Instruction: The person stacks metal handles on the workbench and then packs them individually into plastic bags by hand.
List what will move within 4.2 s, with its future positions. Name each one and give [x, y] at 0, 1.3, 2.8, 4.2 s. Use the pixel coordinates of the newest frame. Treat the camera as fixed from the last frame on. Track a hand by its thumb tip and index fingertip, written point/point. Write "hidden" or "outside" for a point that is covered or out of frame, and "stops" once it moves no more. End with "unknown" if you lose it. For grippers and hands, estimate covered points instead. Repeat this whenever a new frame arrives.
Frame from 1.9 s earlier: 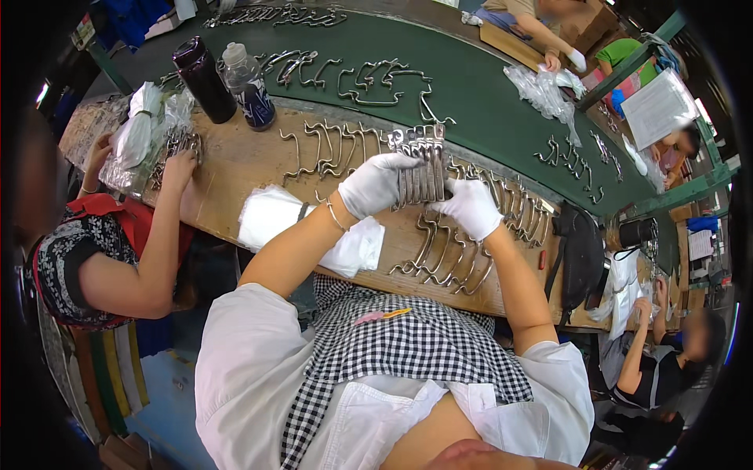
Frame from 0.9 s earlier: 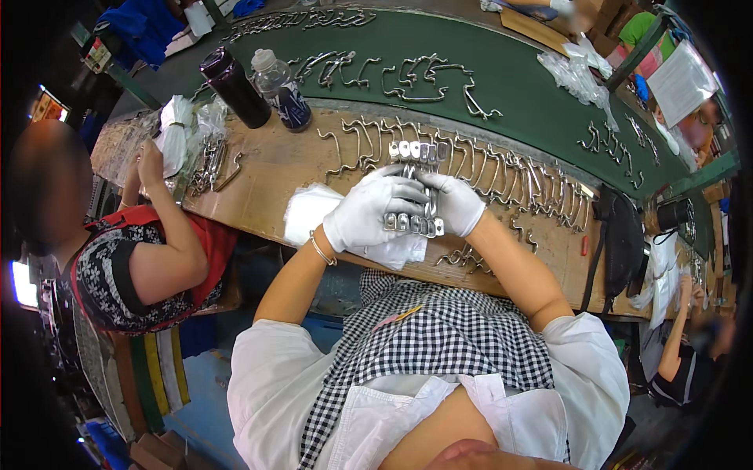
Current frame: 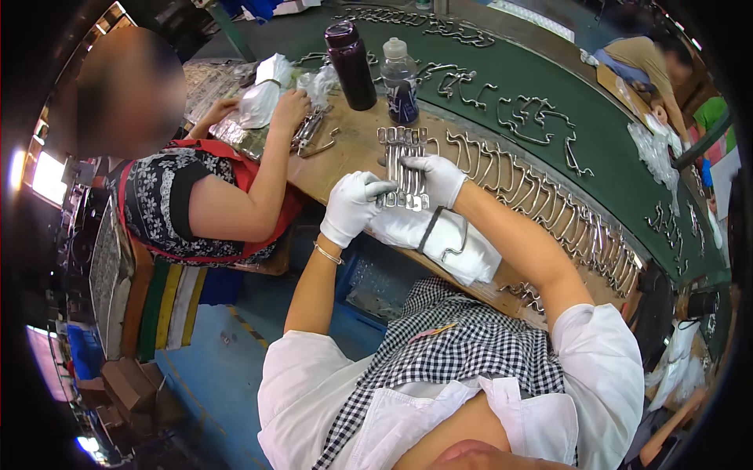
bunch of metal handles: [404, 168] [373, 147] stops
bunch of metal handles: hidden hidden [579, 167] [562, 136]
left hand: [384, 202]/[394, 187] [431, 245]/[425, 237] [528, 111]/[524, 105] [523, 92]/[516, 90]
right hand: [405, 157]/[389, 158] [585, 155]/[587, 149] [568, 176]/[567, 179] [568, 151]/[566, 152]

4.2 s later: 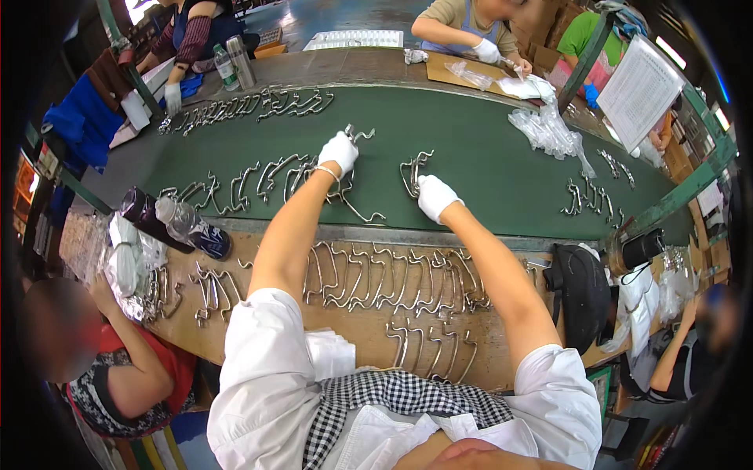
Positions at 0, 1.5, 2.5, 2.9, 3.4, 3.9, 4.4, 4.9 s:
bunch of metal handles: [414, 174] [373, 287] [399, 320] [407, 315] [413, 307] [452, 255] [493, 199] [516, 200]
left hand: [356, 144]/[350, 144] [357, 241]/[395, 234] [390, 347]/[417, 321] [389, 341]/[407, 329] [386, 331]/[398, 320] [420, 269]/[431, 248] [462, 223]/[464, 199] [286, 231]/[283, 214]
right hand: [425, 189]/[424, 190] [437, 296]/[429, 297] [412, 290]/[395, 292] [415, 293]/[402, 290] [419, 294]/[404, 287] [457, 247]/[443, 232] [504, 198]/[497, 193] [547, 184]/[531, 186]

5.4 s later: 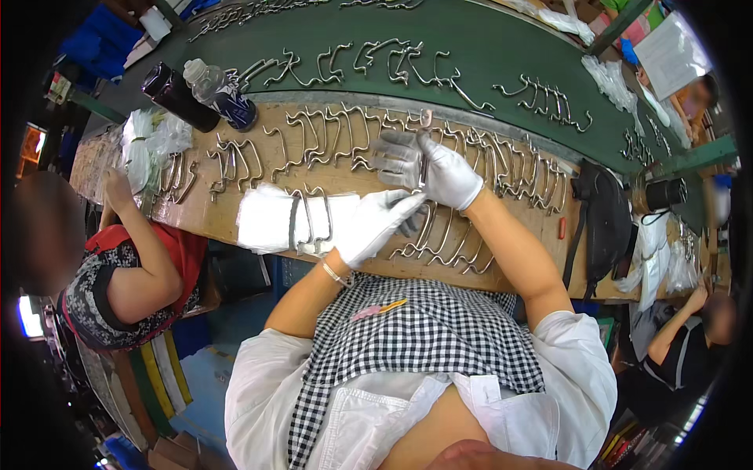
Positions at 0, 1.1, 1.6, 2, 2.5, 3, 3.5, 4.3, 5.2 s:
bunch of metal handles: [406, 65] [428, 62] [436, 66] [427, 66] [428, 66] [427, 84] [451, 120] [411, 119] [420, 156]
left hand: [418, 198]/[420, 205] [389, 60]/[379, 58] [377, 55]/[368, 52] [408, 69]/[396, 65] [400, 53]/[400, 54] [405, 68]/[413, 75] [428, 99]/[447, 99] [411, 115]/[436, 103] [408, 196]/[423, 184]
right hand: [428, 128]/[386, 136] [607, 229]/[610, 218] [480, 107]/[475, 102] [447, 92]/[449, 90] [436, 76]/[434, 77] [432, 94]/[429, 97] [447, 154]/[461, 135] [454, 162]/[454, 154] [433, 145]/[414, 143]

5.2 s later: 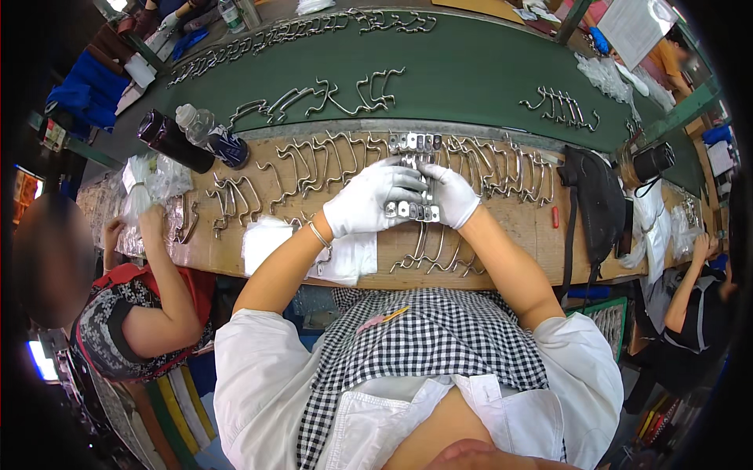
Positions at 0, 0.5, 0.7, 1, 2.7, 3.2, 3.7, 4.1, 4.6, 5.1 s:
bunch of metal handles: [413, 176] [415, 176] [417, 169] [425, 139] [522, 88] stops
bunch of metal handles: [356, 94] [356, 94] [356, 94] [356, 94] [407, 93] [429, 120] [378, 141] [368, 151] [368, 173] [369, 168]
left hand: [407, 215]/[420, 202] [398, 211]/[406, 195] [396, 203]/[405, 180] [410, 162]/[414, 141] [379, 82]/[372, 81] [396, 113]/[417, 107] [360, 108]/[395, 106] [396, 161]/[401, 144] [378, 209]/[382, 199] [367, 199]/[364, 175]
right hand: [424, 163]/[407, 164] [424, 180]/[409, 174] [430, 173]/[411, 163] [431, 133]/[419, 128] [420, 103]/[416, 95] [422, 156]/[424, 143] [427, 167]/[424, 162] [419, 136]/[366, 163] [387, 158]/[373, 159] [382, 157]/[371, 159]

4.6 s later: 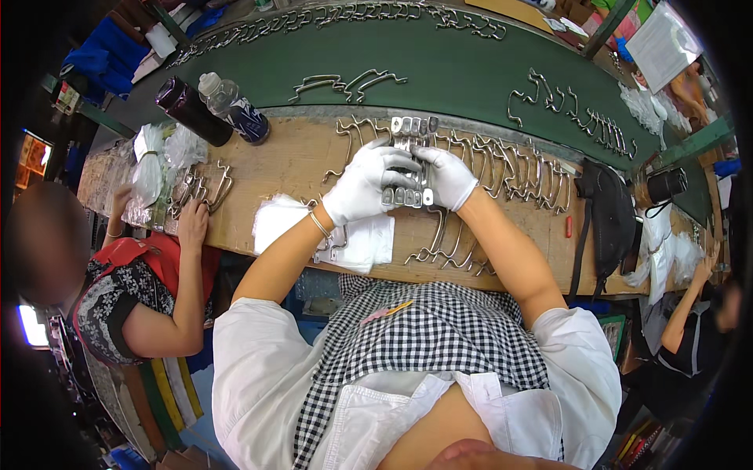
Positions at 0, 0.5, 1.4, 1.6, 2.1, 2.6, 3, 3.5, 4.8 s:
bunch of metal handles: [411, 162] [411, 156] [487, 71] [502, 78] stops
bunch of metal handles: [347, 86] [347, 86] [347, 86] [362, 77] [371, 70] [398, 74] [412, 99] [409, 124] [406, 159]
left hand: [405, 200]/[411, 190] [394, 189]/[395, 163] [337, 92]/[338, 71] [330, 95]/[329, 76] [333, 96]/[322, 93] [369, 87]/[371, 71] [397, 98]/[409, 105] [386, 98]/[415, 99] [397, 199]/[404, 183]
right hand: [418, 149]/[403, 149] [413, 147]/[402, 148] [504, 80]/[504, 83] [496, 70]/[502, 68] [381, 100]/[384, 98] [412, 97]/[402, 89] [421, 128]/[413, 116] [426, 159]/[436, 153] [404, 152]/[397, 148]

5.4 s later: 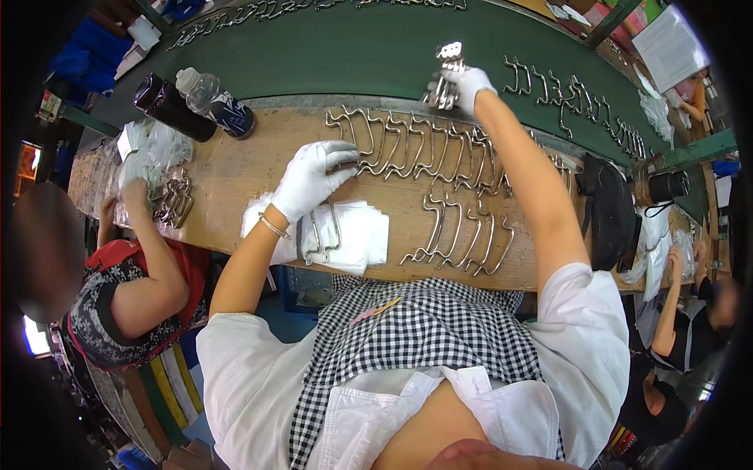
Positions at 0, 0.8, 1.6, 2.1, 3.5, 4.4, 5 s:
bunch of metal handles: [446, 76] [501, 70] [501, 70] [501, 70] [501, 70] hidden hidden
long row of metal handles: [418, 150] [432, 149] [330, 144] [280, 168] stops
small cluster of metal handles: [560, 179] [560, 179] [560, 179] [560, 179] [469, 150] [458, 153] [458, 153]
left hand: [353, 173]/[356, 157] [387, 184]/[390, 147] [298, 180]/[294, 161] [297, 183]/[293, 163] [432, 231]/[434, 211] [471, 252]/[480, 254] [297, 233]/[291, 217]
right hand: [442, 72]/[439, 69] [493, 200]/[488, 156] [390, 169]/[385, 139] [445, 192]/[449, 154] [462, 185]/[483, 150] [458, 269]/[463, 244] [595, 188]/[612, 179]

